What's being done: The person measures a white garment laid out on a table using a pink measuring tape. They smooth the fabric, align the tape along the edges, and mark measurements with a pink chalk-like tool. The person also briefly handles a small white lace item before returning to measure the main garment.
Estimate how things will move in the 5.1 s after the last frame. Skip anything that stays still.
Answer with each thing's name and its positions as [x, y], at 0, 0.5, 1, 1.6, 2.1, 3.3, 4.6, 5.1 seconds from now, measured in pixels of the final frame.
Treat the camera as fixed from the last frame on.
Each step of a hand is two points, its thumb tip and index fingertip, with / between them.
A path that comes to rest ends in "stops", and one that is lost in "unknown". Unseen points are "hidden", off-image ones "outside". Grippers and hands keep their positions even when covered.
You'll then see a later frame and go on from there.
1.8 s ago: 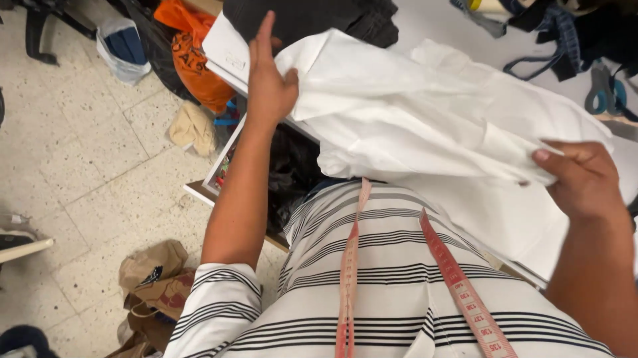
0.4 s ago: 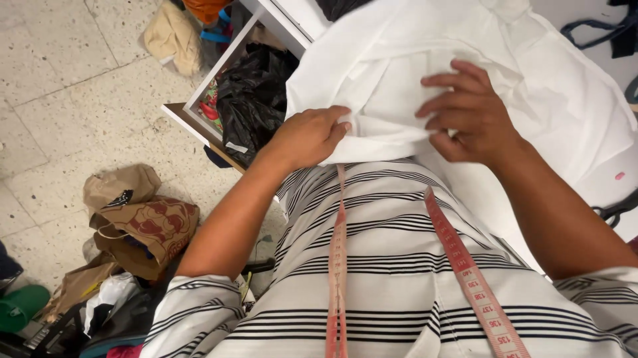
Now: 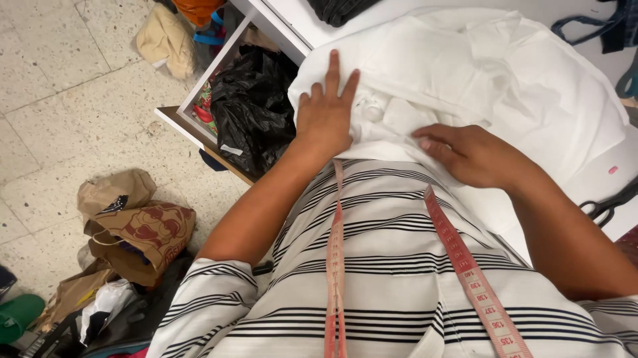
white garment with lace trim: [459, 104] [465, 101] [460, 101] [463, 95] [471, 99] [476, 91] stops
left hand: [345, 140]/[355, 70] [357, 102]/[362, 15] [352, 115]/[363, 49] [412, 53]/[422, 15] [428, 35]/[432, 13] [442, 8]/[427, 5] [444, 5]/[437, 18] [443, 3]/[438, 11]
right hand: [426, 144]/[415, 137] [438, 122]/[509, 22] [429, 103]/[472, 16] [435, 25]/outside [478, 25]/[465, 17] [478, 2]/[473, 29] [467, 16]/[463, 13] [467, 17]/[465, 14]

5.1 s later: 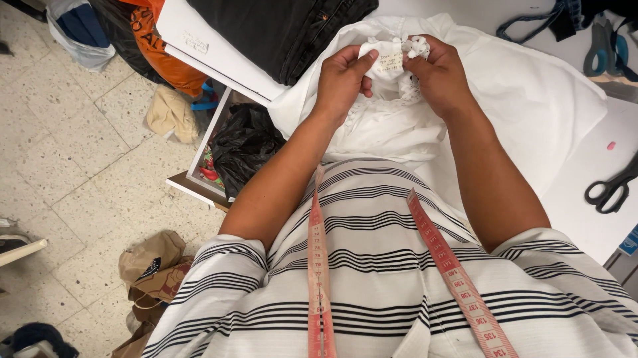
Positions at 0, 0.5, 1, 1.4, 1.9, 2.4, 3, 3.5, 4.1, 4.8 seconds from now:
left hand: [377, 52]/[376, 58] [371, 54]/[373, 61] [371, 57]/[378, 57] [374, 58]/[379, 58] [364, 52]/[364, 55] [378, 69]/[382, 69] [395, 69]/[387, 59] [388, 73]/[382, 52] [386, 90]/[392, 40] [379, 88]/[384, 41]
right hand: [403, 56]/[400, 54] [403, 59]/[398, 54] [403, 56]/[396, 42] [396, 67]/[392, 33] [388, 53]/[395, 35] [394, 45]/[401, 40] [401, 53]/[408, 42] [408, 53]/[412, 38] [422, 52]/[422, 56] [419, 61]/[409, 50]

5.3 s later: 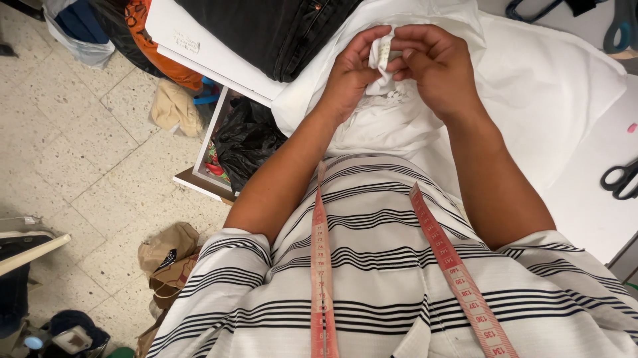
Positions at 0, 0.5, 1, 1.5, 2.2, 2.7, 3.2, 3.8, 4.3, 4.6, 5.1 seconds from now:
white garment with lace trim: [439, 119] [469, 106] [472, 84] [460, 99] [414, 101] [416, 106] [413, 83] [412, 78] stops
pink measuring tape: [320, 249] [320, 249] [320, 249] [320, 249] [320, 249] [320, 249] [320, 249] [320, 249] [514, 244] [536, 252] [528, 252]
left hand: [382, 77]/[388, 30] [382, 79]/[398, 20] [351, 36]/outside [353, 64]/[359, 55] [240, 81]/[235, 51] [422, 51]/[423, 16] unknown
right hand: [407, 52]/[396, 35] [396, 60]/[387, 27] [428, 80]/[428, 70] [554, 144]/[579, 131] [564, 145]/[590, 132] [564, 137]/[592, 118] [544, 123]/[578, 102] [548, 111]/[583, 86] [509, 248]/[501, 246] [495, 219]/[500, 196] [469, 192]/[469, 160]

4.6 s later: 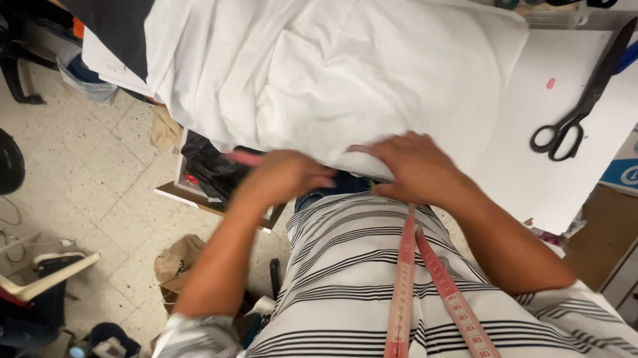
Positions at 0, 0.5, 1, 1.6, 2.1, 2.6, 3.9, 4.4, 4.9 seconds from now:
white garment with lace trim: [334, 80] [334, 80] [334, 80] [334, 80] [335, 74] [340, 75] [333, 66] stops
pink measuring tape: [409, 219] [396, 228] [410, 199] [403, 191] [340, 147] [344, 125] [332, 131] stops
left hand: [324, 180]/[317, 177] [336, 147]/[324, 140] [295, 116]/[289, 115] [300, 105]/[305, 99] outside outside outside [356, 0]/outside [358, 5]/outside
right hand: [374, 192]/[381, 170] [345, 168]/[348, 140] [404, 154]/[407, 154] [408, 104]/[397, 116] [357, 19]/[347, 32] [364, 7]/outside [343, 31]/[349, 17] [343, 39]/[351, 14] [378, 21]/[377, 21]

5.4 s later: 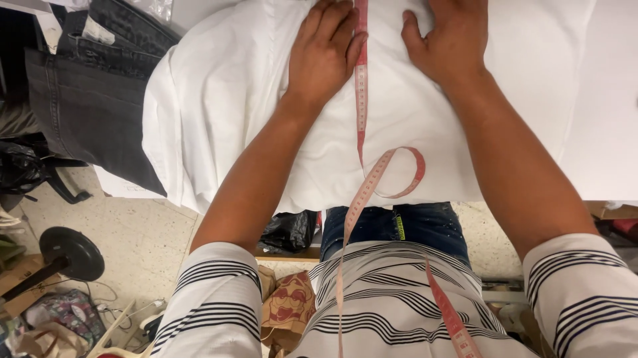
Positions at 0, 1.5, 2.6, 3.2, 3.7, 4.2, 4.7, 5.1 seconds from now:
white garment with lace trim: [359, 104] [350, 110] [340, 110] [327, 113] [316, 116] stops
pink measuring tape: [379, 169] [409, 175] stops
small pink chalk: outside outside hidden [307, 20] [299, 29] [297, 30] outside [296, 25]
left hand: [363, 29]/[358, 10] [304, 40]/outside [308, 35]/[308, 20] [303, 38]/[296, 18] [302, 35]/[296, 2] [301, 41]/[300, 10] stops

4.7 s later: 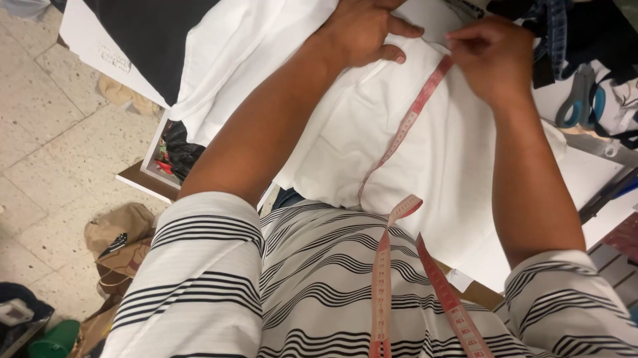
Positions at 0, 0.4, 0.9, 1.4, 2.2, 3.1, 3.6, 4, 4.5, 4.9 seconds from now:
white garment with lace trim: [364, 119] [364, 119] [364, 119] [364, 119] [384, 130] [422, 129] [410, 150] [400, 150] stops
small pink chalk: [449, 41] [417, 45] [411, 47] [406, 49] hidden hidden [396, 203] [360, 186] [345, 174] hidden
left hand: [403, 60]/[421, 31] [404, 56]/[424, 31] [405, 57]/[421, 29] [404, 58]/[419, 33] [418, 46]/[439, 17] [400, 88]/[401, 53] [344, 175]/[349, 165] [364, 166]/[372, 140] [359, 167]/[371, 135] [356, 170]/[372, 135]
right hand: [452, 41]/[448, 35] [417, 45]/[416, 45] [417, 56]/[420, 56] [407, 49]/[409, 49] [509, 196]/[516, 187] [578, 170]/[584, 164] [389, 186]/[391, 177] [363, 165]/[365, 163] [351, 159]/[353, 159] [362, 165]/[371, 170]

